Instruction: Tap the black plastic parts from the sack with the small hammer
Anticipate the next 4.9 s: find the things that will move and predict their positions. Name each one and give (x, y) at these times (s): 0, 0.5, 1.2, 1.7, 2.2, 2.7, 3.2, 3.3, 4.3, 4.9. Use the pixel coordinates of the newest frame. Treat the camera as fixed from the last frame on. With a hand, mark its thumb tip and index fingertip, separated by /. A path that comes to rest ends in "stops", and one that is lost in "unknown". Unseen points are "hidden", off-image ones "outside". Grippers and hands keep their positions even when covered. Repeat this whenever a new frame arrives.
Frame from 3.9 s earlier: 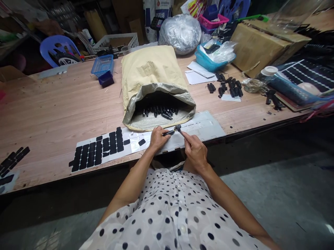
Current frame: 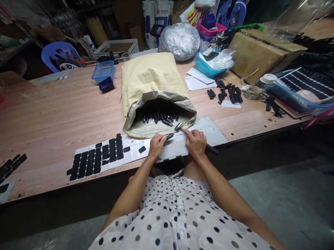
small hammer: (184, 130) (184, 129) (182, 130) (183, 129) (183, 129) (181, 134) (176, 138) (177, 137) (174, 139) (194, 130)
black plastic part: hidden hidden hidden (163, 136) (166, 137) (168, 137) (167, 137) (168, 137) hidden (170, 139)
left hand: (166, 135)/(166, 142) (171, 169)/(170, 169) (163, 124)/(166, 125) (164, 141)/(164, 135) (165, 140)/(166, 136) (166, 140)/(167, 137) stops
right hand: (189, 135)/(183, 130) (188, 135)/(183, 129) (186, 135)/(181, 129) (187, 134)/(183, 129) (187, 134)/(184, 129) (186, 139)/(180, 132) (182, 143)/(174, 137) (182, 143)/(174, 136) (179, 144)/(172, 139) (198, 135)/(193, 130)

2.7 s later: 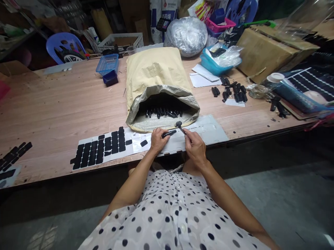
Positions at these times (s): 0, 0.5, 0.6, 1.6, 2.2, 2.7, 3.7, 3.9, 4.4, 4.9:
small hammer: (183, 130) (178, 134) (178, 133) (175, 135) (196, 127) (190, 127) stops
black plastic part: (170, 133) (169, 133) (169, 133) hidden (172, 135) (177, 165) hidden hidden hidden hidden
black plastic part: hidden hidden hidden hidden hidden hidden hidden (157, 111) (171, 133) (172, 133)
right hand: (187, 135)/(181, 129) (183, 139)/(176, 133) (183, 139)/(176, 132) (181, 140)/(173, 134) (200, 133)/(195, 127) (194, 132)/(191, 126) stops

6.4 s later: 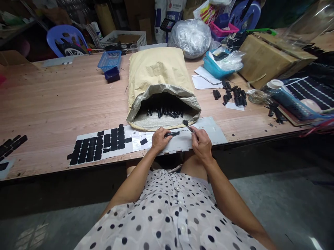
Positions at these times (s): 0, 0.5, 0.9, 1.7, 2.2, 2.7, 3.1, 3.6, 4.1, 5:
small hammer: (190, 128) (182, 135) (180, 135) (189, 126) (188, 126) (188, 126) (188, 126) (187, 126) (187, 126) (189, 125)
black plastic part: hidden hidden hidden hidden hidden hidden hidden (155, 116) (171, 134) (172, 133)
left hand: (170, 136)/(170, 134) (170, 136)/(171, 134) (170, 136)/(172, 134) (169, 136)/(171, 134) (167, 132)/(168, 138) (166, 162)/(168, 161) (171, 141)/(172, 143) (155, 121)/(154, 120) (168, 136)/(169, 133) (169, 135)/(169, 133)
right hand: (193, 133)/(188, 127) (186, 141)/(180, 135) (185, 140)/(178, 135) (192, 130)/(189, 125) stops

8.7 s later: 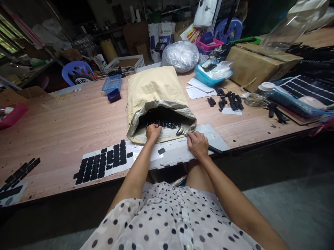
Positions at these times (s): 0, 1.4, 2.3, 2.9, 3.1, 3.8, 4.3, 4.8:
small hammer: (185, 135) (181, 142) (189, 133) stops
black plastic part: hidden (172, 145) (172, 145) (171, 145) (184, 177) hidden hidden hidden
black plastic part: hidden hidden hidden hidden hidden hidden (148, 126) (170, 145)
left hand: (159, 128)/(159, 129) (171, 147)/(171, 145) (169, 146)/(172, 144) (167, 144)/(168, 149) (179, 173)/(182, 173) (163, 139)/(164, 141) (149, 127)/(148, 127) (170, 147)/(171, 144)
right hand: (189, 137)/(186, 134) (186, 147)/(179, 142) (193, 135)/(189, 133) (192, 136)/(189, 132) stops

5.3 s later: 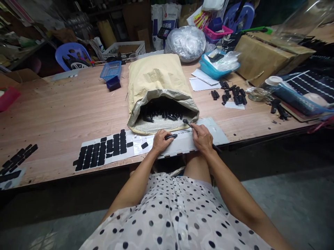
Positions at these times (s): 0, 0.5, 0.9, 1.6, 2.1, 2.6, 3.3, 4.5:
small hammer: (190, 126) (182, 136) (178, 137) (187, 126) (188, 126) (186, 126) (185, 126) (184, 132)
black plastic part: (148, 120) (148, 120) (148, 120) (148, 120) (148, 120) (148, 120) (148, 120) (173, 133)
left hand: (171, 138)/(171, 136) (173, 138)/(173, 136) (172, 138)/(172, 137) (167, 134)/(169, 139) (172, 140)/(173, 143) (170, 173)/(170, 166) (145, 123)/(145, 119) (171, 136)/(172, 134)
right hand: (193, 129)/(189, 124) (187, 140)/(181, 136) (182, 141)/(176, 136) (190, 129)/(187, 126) (190, 129)/(188, 126) (190, 129)/(187, 125) (189, 129)/(186, 125) (188, 136)/(182, 130)

